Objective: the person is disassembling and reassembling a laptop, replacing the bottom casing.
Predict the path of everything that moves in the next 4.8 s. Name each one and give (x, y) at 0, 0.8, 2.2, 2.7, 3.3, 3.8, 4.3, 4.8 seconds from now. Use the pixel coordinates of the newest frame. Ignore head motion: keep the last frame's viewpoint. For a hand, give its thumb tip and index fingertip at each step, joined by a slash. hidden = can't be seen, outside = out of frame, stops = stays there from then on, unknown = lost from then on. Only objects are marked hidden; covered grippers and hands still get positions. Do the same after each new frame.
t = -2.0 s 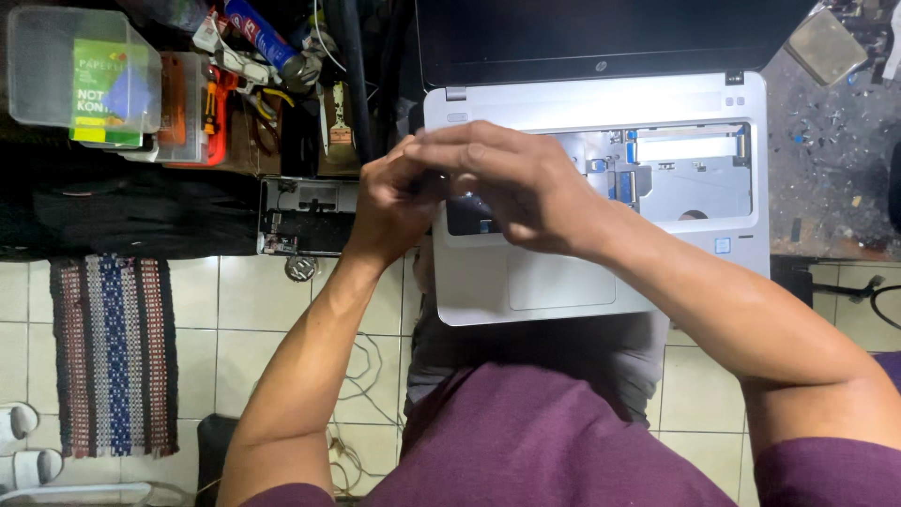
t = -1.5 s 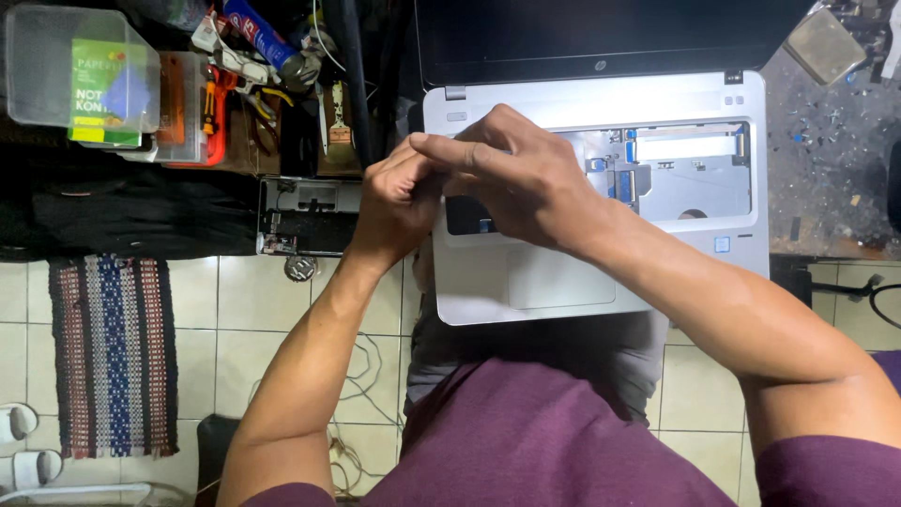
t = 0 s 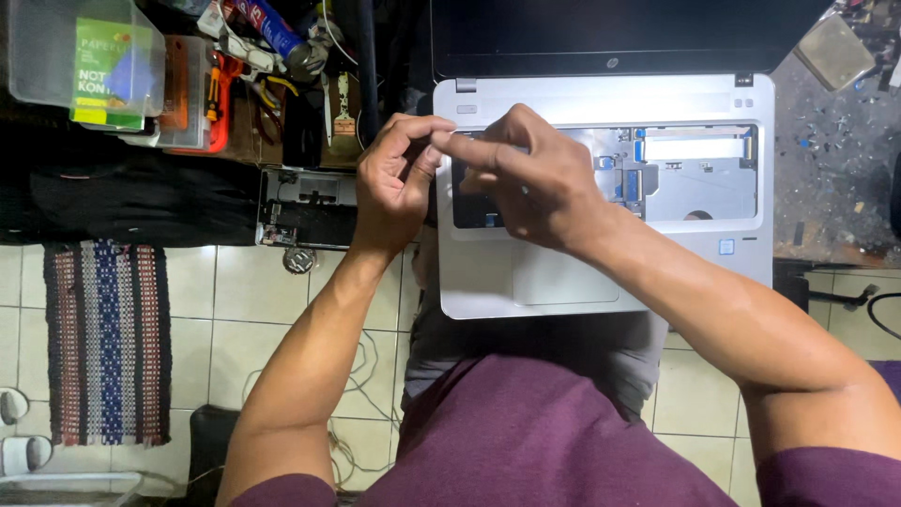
yellow-handled screwdriver: (476, 177) (474, 175) hidden (470, 174) (471, 166) (472, 171) (533, 156) (516, 168)
left hand: (439, 137)/(452, 130) (470, 162)/(472, 171) (465, 163)/(466, 178) (466, 157)/(473, 175) (470, 156)/(470, 170) (460, 149)/(459, 150) (464, 178)/(444, 128) (461, 179)/(434, 117)
right hand: (481, 167)/(439, 141) (476, 167)/(443, 122) (466, 165)/(430, 143) (480, 164)/(449, 131) (483, 163)/(445, 127) (476, 165)/(442, 124) (528, 140)/(536, 101) (522, 158)/(527, 130)

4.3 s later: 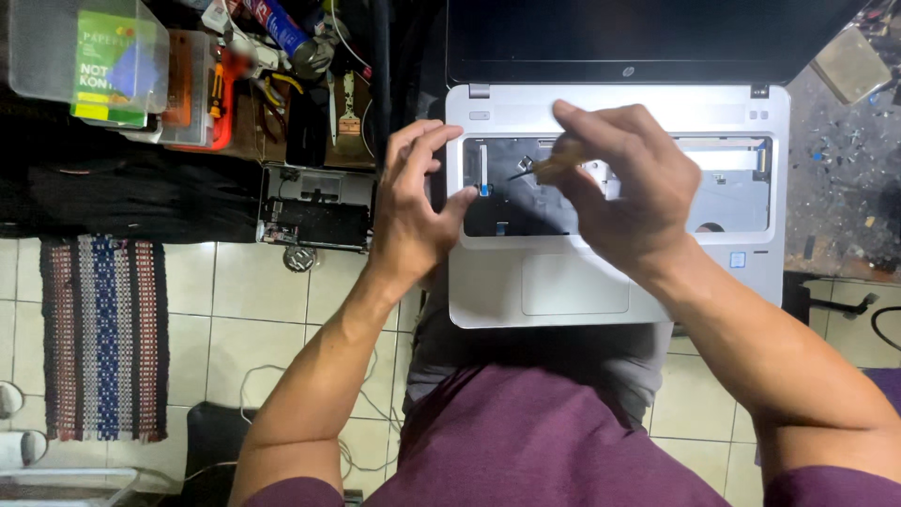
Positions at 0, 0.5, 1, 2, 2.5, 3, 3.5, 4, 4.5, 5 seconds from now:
yellow-handled screwdriver: (552, 166) (533, 177) (507, 176) outside outside outside outside outside outside outside
left hand: (477, 184)/(459, 133) (474, 185)/(449, 121) (469, 193)/(440, 124) (482, 181)/(465, 125) (469, 183)/(461, 123) (542, 154)/(551, 118) (803, 191)/(803, 172) (860, 206)/(853, 201) (837, 183)/(836, 181) (780, 138)/(784, 154)
right hand: (546, 149)/(560, 112) (539, 167)/(547, 140) (508, 163)/(500, 136) outside outside outside outside outside outside outside

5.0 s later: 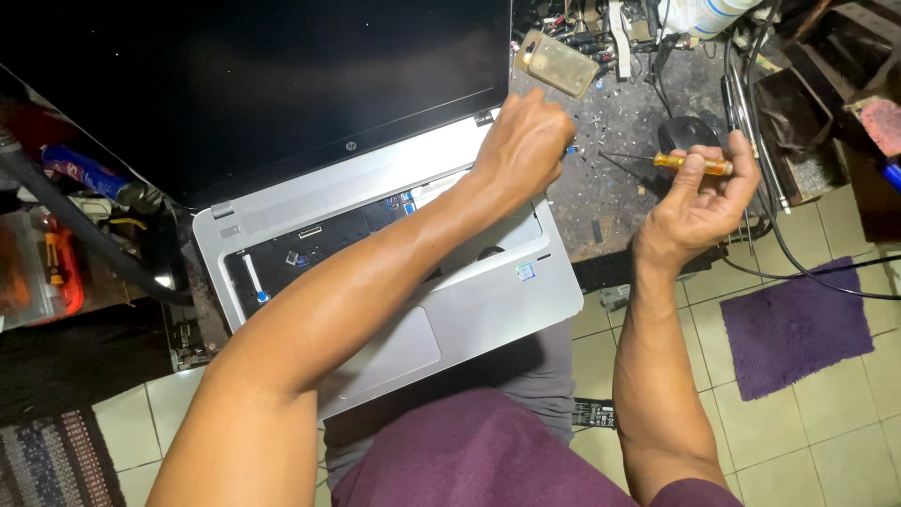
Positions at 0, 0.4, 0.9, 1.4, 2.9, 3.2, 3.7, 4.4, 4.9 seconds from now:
yellow-handled screwdriver: (673, 162) (684, 159) (660, 150) (543, 196) (423, 265) (427, 278) (433, 288) (425, 290) (420, 295)
left hand: (537, 144)/(543, 157) (570, 130)/(580, 125) (558, 154)/(563, 150) (465, 208)/(460, 189) (390, 270)/(391, 248) (391, 305)/(400, 231) (372, 291)/(373, 241) (398, 308)/(421, 280) (400, 305)/(427, 283)
right hand: (702, 156)/(739, 136) (720, 155)/(759, 134) (702, 144)/(760, 111) (588, 189)/(635, 150) (449, 247)/(449, 221) (449, 272)/(452, 244) (437, 288)/(433, 251) (427, 287)/(420, 253) (433, 288)/(409, 273)

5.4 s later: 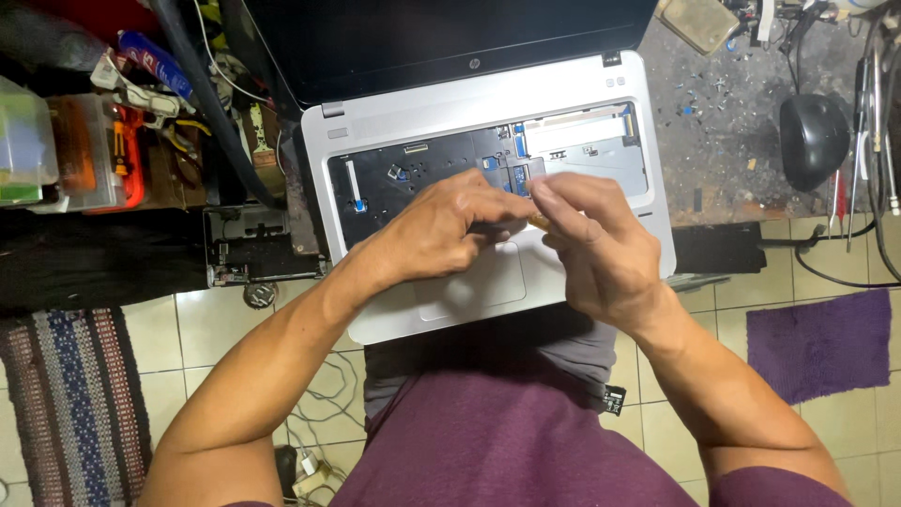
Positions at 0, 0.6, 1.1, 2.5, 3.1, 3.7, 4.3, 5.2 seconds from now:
yellow-handled screwdriver: (543, 223) (555, 214) (554, 217) (549, 211) (540, 209) (526, 211) (531, 204) (527, 217)
left hand: (508, 237)/(538, 221) (530, 211)/(574, 100) (546, 223)/(577, 100) (531, 202)/(559, 165) (522, 199)/(526, 209) (539, 218)/(525, 216) (536, 197)/(519, 215) (523, 213)/(522, 220)
right hand: (541, 217)/(527, 201) (578, 201)/(559, 173) (543, 209)/(544, 188) (546, 211)/(535, 193) (547, 204)/(566, 197) (529, 216)/(546, 201) (522, 214)/(551, 191) (549, 215)/(545, 206)

